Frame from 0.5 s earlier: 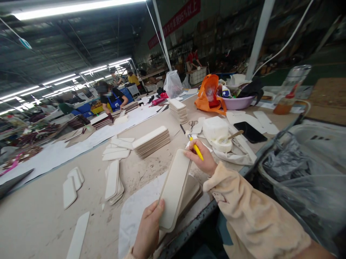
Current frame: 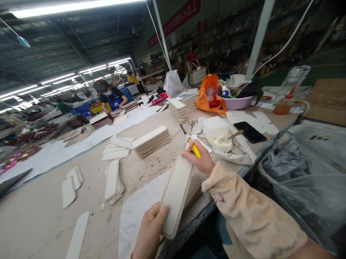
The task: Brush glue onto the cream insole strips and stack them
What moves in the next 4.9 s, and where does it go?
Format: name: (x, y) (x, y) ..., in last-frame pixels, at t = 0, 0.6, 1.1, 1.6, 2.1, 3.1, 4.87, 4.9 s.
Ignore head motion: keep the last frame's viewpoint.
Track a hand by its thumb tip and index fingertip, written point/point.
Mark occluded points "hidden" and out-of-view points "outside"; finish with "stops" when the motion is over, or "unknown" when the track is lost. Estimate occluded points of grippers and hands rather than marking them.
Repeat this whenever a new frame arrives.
yellow-handled glue brush: (195, 150) (179, 185) (185, 178) (190, 169) (174, 125) (178, 132) (237, 136) (236, 136)
layered cream and beige insole: (176, 195) (169, 231) (170, 221) (164, 206) (149, 144) (148, 137) stops
left hand: (169, 206)/(175, 207) (160, 236)/(166, 228) (161, 235)/(165, 231) (150, 218)/(153, 221) (135, 149)/(133, 151) (135, 163)/(132, 156) unknown
right hand: (182, 154)/(190, 150) (171, 196)/(173, 191) (179, 186)/(181, 180) (181, 173)/(185, 170) (166, 129)/(171, 126) (171, 138)/(174, 134) (227, 134)/(231, 138) (227, 135)/(231, 138)

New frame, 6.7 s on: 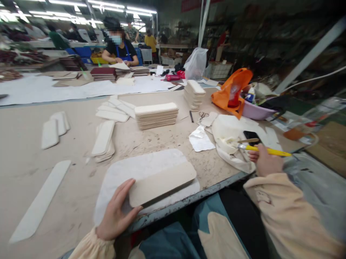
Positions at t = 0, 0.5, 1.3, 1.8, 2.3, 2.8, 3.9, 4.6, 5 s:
yellow-handled glue brush: hidden hidden (166, 181) (206, 169) (158, 191) (185, 181) (178, 186) (156, 192) (183, 181)

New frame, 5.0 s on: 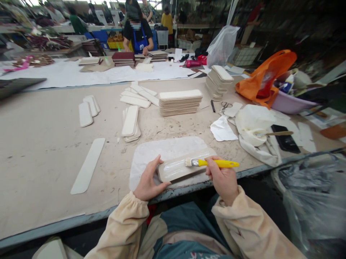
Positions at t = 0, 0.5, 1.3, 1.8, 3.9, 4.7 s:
yellow-handled glue brush: (211, 163) (209, 159) (194, 186) (243, 166) (248, 159) (235, 154)
long cream insole strip: (88, 165) (88, 165) (88, 165) (88, 165) (88, 169) (195, 165)
left hand: (168, 182)/(160, 156) (167, 181)/(160, 156) (167, 180)/(159, 156) (167, 180)/(160, 157) (83, 170)/(81, 166) (172, 175)/(166, 163)
right hand: (205, 159)/(204, 163) (207, 154)/(204, 160) (189, 185)/(185, 182) (235, 162)/(230, 161) (244, 157)/(240, 153) (221, 154)/(229, 153)

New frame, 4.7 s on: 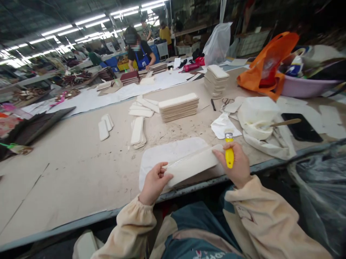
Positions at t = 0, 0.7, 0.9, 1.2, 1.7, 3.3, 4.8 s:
yellow-handled glue brush: (229, 151) (216, 150) (215, 151) (214, 150) (194, 163) (226, 117) hidden
beige insole backing board: (188, 166) (188, 166) (188, 166) (188, 166) (188, 166) (200, 155) (204, 148)
long cream insole strip: (191, 165) (187, 165) (187, 165) (186, 166) (186, 166) (200, 155) (204, 148)
left hand: (172, 175)/(168, 165) (169, 170)/(163, 163) (169, 170)/(165, 165) (169, 169)/(166, 166) (170, 169)/(165, 166) (190, 173)/(182, 176) (191, 169)/(193, 166)
right hand: (215, 152)/(225, 150) (206, 150)/(212, 148) (206, 149)/(210, 148) (207, 151)/(208, 148) (187, 172)/(189, 167) (214, 119)/(221, 118) unknown

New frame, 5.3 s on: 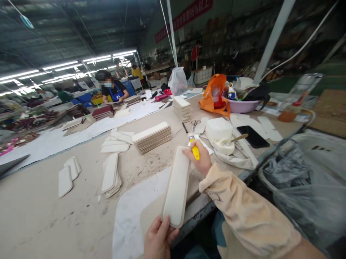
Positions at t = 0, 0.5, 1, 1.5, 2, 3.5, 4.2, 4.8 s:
yellow-handled glue brush: (195, 149) (195, 151) (174, 122) (168, 118) (185, 132) (173, 197) (187, 191) (179, 200)
beige insole backing board: (177, 186) (167, 188) (148, 138) (150, 131) stops
long cream insole strip: (177, 186) (167, 188) (148, 137) (150, 130) stops
left hand: (173, 215)/(170, 214) (151, 209)/(152, 216) (130, 140)/(127, 146) (132, 134)/(131, 136) (132, 158)/(130, 153) (153, 232)/(138, 209) stops
right hand: (184, 151)/(192, 149) (183, 152)/(191, 151) (165, 123)/(172, 123) (164, 121)/(166, 119) (176, 134)/(180, 131) (167, 193)/(169, 197) (180, 188)/(181, 191) (173, 196)/(177, 202)

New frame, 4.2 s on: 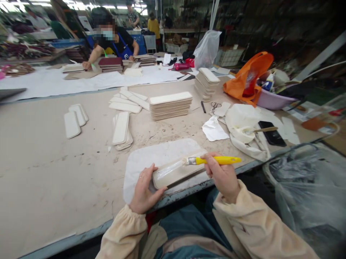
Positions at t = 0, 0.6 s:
yellow-handled glue brush: (211, 160) (197, 167)
right hand: (206, 156)/(202, 160) (193, 162)/(193, 168)

